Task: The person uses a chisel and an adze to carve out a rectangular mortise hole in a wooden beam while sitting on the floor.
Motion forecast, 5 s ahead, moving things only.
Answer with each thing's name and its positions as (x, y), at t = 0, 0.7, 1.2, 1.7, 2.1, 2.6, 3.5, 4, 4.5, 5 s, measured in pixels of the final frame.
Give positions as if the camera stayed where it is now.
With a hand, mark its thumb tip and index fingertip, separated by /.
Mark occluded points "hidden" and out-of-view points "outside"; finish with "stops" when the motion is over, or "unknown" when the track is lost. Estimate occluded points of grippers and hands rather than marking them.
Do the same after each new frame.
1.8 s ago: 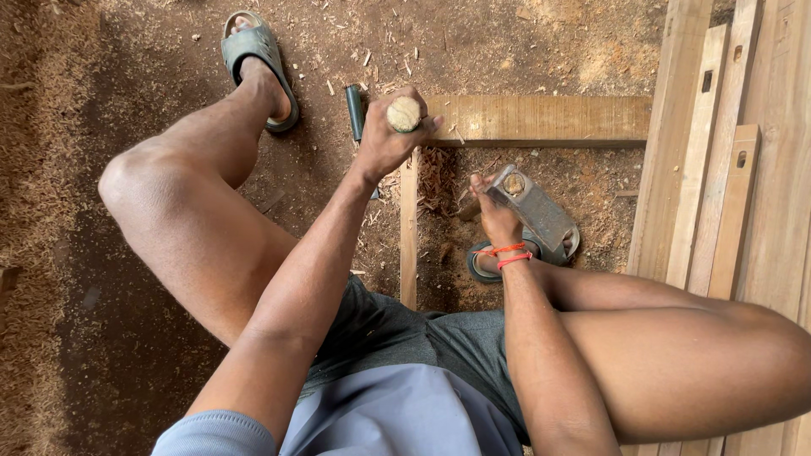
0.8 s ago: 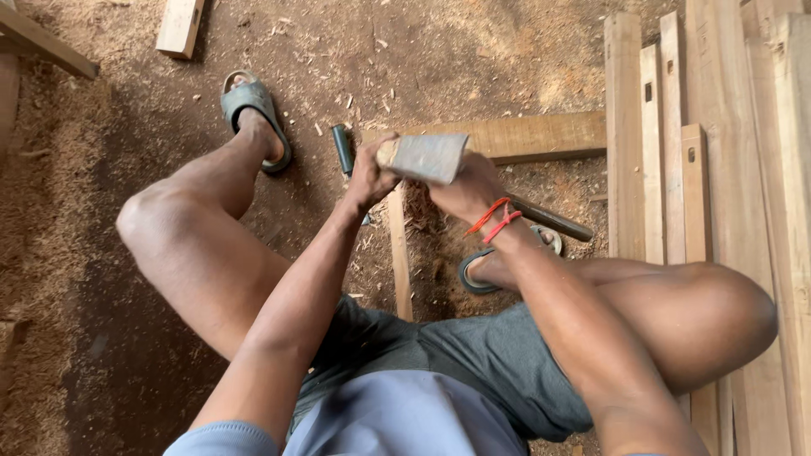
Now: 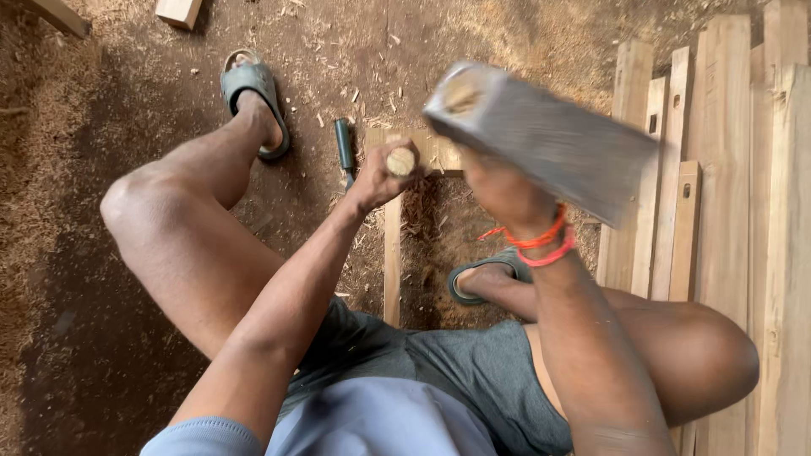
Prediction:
chisel with bright green handle: (399, 165) (400, 158) (399, 165) (332, 140) (306, 216) (312, 196) stops
wide chisel with dark handle: (348, 167) (348, 167) (348, 167) (348, 167) (348, 167) (342, 147) (452, 112) (452, 86) (445, 78) (456, 80)
adze with wooden handle: (501, 139) (512, 151) (454, 210) (482, 208) (499, 208) (493, 216) (491, 193) (491, 181) stops
left hand: (427, 171)/(415, 167) (427, 165)/(415, 161) (421, 172)/(414, 168) (359, 110)/(345, 112) (318, 181)/(274, 165) (343, 168)/(324, 161) (384, 122)/(372, 121) (379, 136)/(369, 143) stops
right hand: (466, 131)/(458, 108) (471, 152)/(484, 148) (436, 198)/(434, 186) (449, 191)/(452, 193) (470, 189)/(470, 189) (468, 202)/(471, 196) (461, 190)/(474, 169) (459, 182)/(474, 162) (456, 180)/(472, 159) (453, 181)/(467, 160)

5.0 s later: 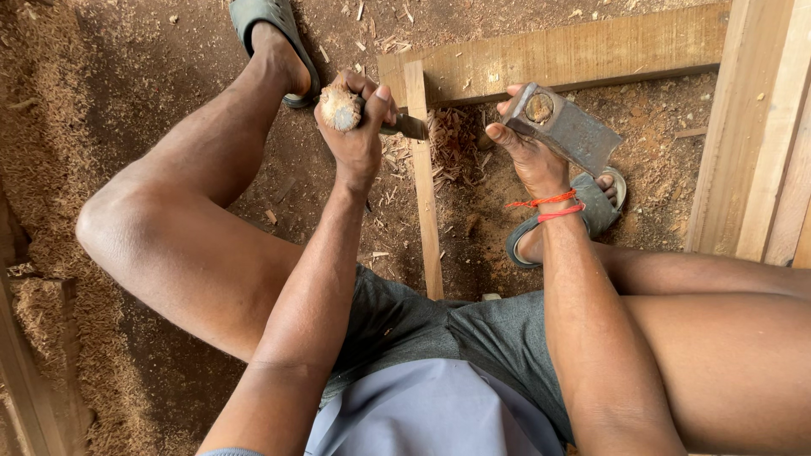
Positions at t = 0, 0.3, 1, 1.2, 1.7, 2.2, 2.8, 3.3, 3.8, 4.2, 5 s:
wide chisel with dark handle: (373, 119) (383, 122) (387, 109) (391, 117) hidden hidden hidden hidden hidden (394, 141) (347, 107)
adze with wooden handle: (539, 120) (539, 121) (539, 119) (531, 122) (483, 121) (470, 158) (472, 173) (465, 159) (457, 172) (489, 121) (518, 117)
left hand: (382, 90)/(373, 105) (391, 97)/(381, 110) (395, 78)/(388, 93) (405, 83)/(399, 98) (409, 113)/(365, 81) (423, 118)/(424, 107) (432, 115)/(430, 103) (440, 135)/(429, 103) (438, 135)/(437, 109) (432, 123)/(430, 122) (384, 67)/(385, 86)
right hand: (491, 132)/(513, 93) (491, 132)/(513, 93) (490, 133)/(511, 93) (484, 137)/(499, 103) (363, 149)/(387, 73) (360, 177)/(371, 131) (367, 184)/(377, 140) (369, 182)/(383, 145) (378, 177)/(390, 146) (438, 140)/(456, 82) (476, 133)/(488, 100)

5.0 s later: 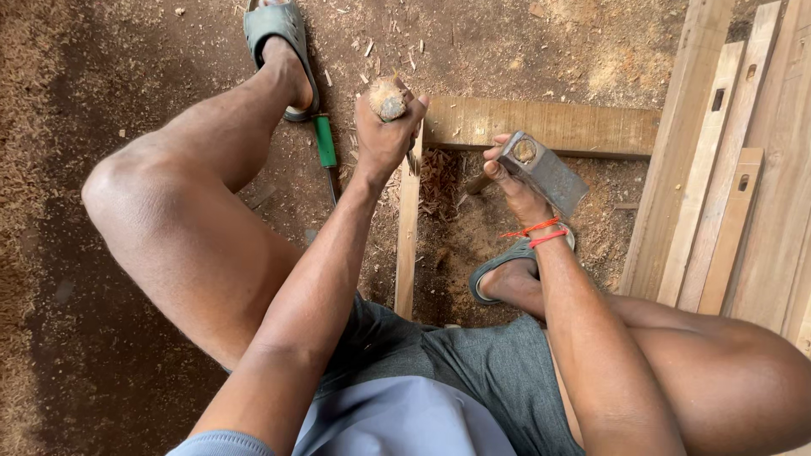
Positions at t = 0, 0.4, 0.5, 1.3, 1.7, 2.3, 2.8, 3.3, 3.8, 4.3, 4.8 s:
wide chisel with dark handle: (398, 119) (399, 122) (401, 122) (411, 121) (416, 132) (423, 144) (427, 153) (389, 127) (392, 144) stops
adze with wooden handle: (522, 162) (521, 163) (521, 164) (517, 130) (507, 127) (505, 144) (485, 186) (544, 160) (532, 160) (530, 161) (519, 160)
left hand: (419, 95)/(415, 112) (421, 98)/(419, 114) (423, 97)/(419, 113) (440, 109)/(427, 125) (447, 107)/(450, 106) (452, 125)/(457, 118) (448, 166)/(441, 144) (418, 129)/(407, 121) (416, 149)/(409, 142) (416, 146)/(412, 142) (429, 150)/(415, 142)
right hand: (488, 168)/(495, 144) (484, 169)/(494, 142) (483, 170)/(494, 143) (472, 141)/(483, 143) (396, 114)/(442, 103) (415, 132)/(446, 127) (411, 199)/(424, 162) (524, 154)/(528, 133) (510, 156)/(516, 139) (504, 159)/(511, 140) (486, 165)/(494, 151)

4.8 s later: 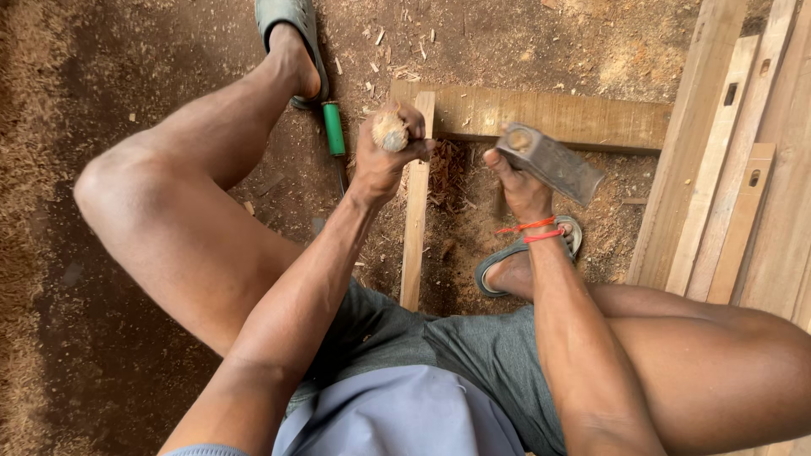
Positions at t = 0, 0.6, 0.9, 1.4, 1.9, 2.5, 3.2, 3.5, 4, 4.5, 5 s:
wide chisel with dark handle: (398, 136) (399, 128) (400, 125) (401, 118) (407, 124) hidden hidden hidden hidden (429, 135) (413, 102)
adze with wooden handle: (526, 152) (517, 152) (527, 172) (543, 124) (523, 127) (511, 151) (513, 158) (501, 164) (493, 169) (491, 171) (572, 117)
left hand: (432, 139)/(418, 131) (446, 122)/(446, 102) (453, 139)/(453, 118) (423, 129)/(422, 112) (426, 128)/(424, 111) (442, 126)/(442, 110) (453, 133)/(454, 114) (456, 137)/(457, 123) (448, 134)/(458, 118) (448, 143)/(443, 120) (449, 86)/(440, 88)
right hand: (491, 157)/(501, 143) (404, 148)/(428, 116) (408, 162)/(460, 109) (469, 133)/(494, 108) (440, 149)/(470, 120) (404, 149)/(435, 105) (418, 142)/(436, 122) (412, 150)/(437, 126) (410, 162)/(433, 137) (413, 171)/(431, 147) (508, 126)/(537, 78)

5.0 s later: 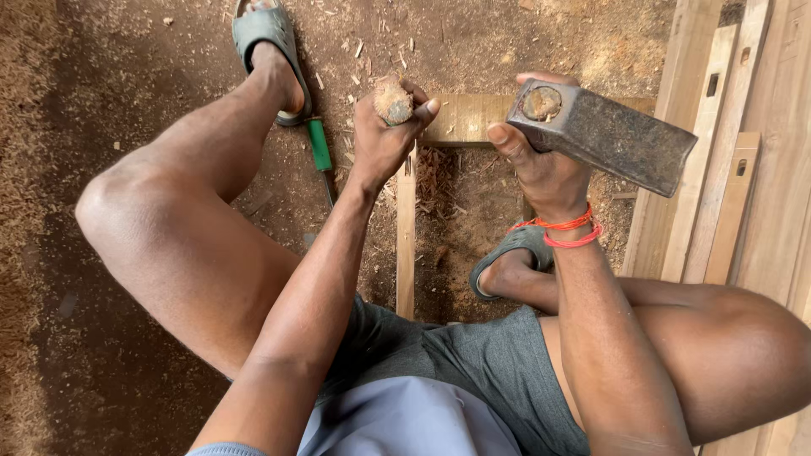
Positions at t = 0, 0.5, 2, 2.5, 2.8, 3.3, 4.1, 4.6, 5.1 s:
wide chisel with dark handle: (399, 118) (402, 114) (418, 142) (416, 158) (409, 130) (416, 123) (378, 111) (415, 113) (435, 115)
adze with wooden handle: (558, 127) (530, 118) (474, 162) (524, 152) (520, 157) (526, 153) (524, 153) (516, 147) (515, 147)
left hand: (433, 100)/(425, 102) (437, 99)/(431, 104) (432, 157)/(428, 144) (446, 156)/(444, 150) (445, 122)/(438, 118) (430, 119)/(428, 85) (405, 98)/(391, 108) (451, 116)/(436, 116) (456, 130)/(454, 114)
right hand: (497, 141)/(521, 90) (460, 138)/(490, 76) (409, 179)/(429, 119) (497, 155)/(502, 130) (489, 165)/(494, 140) (496, 158)/(502, 132) (495, 155)/(500, 130) stops

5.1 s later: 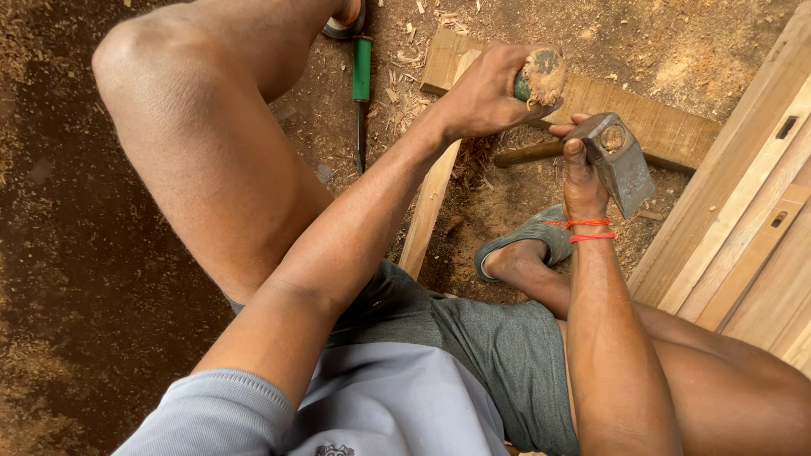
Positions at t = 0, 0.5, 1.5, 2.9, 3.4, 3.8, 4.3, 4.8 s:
wide chisel with dark handle: (523, 86) (524, 84) (528, 85) (515, 100) (509, 85) (505, 82) (497, 78) (518, 85)
adze with wooden handle: (593, 147) (592, 146) (593, 143) (610, 157) (601, 152) (569, 136) (607, 138) (600, 145)
left hand: (540, 110)/(546, 91) (543, 103)/(546, 80) (548, 115)/(550, 75) (533, 119)/(541, 103) (520, 115)/(522, 84) (515, 142)/(520, 117) (537, 96)/(520, 88) (551, 100)/(543, 77)
right hand: (571, 147)/(577, 118) (569, 145)/(578, 118) (567, 132)/(578, 108) (519, 144)/(553, 111) (501, 133)/(532, 95) (476, 117)/(504, 99) (569, 136)/(598, 92) (575, 140)/(585, 115)

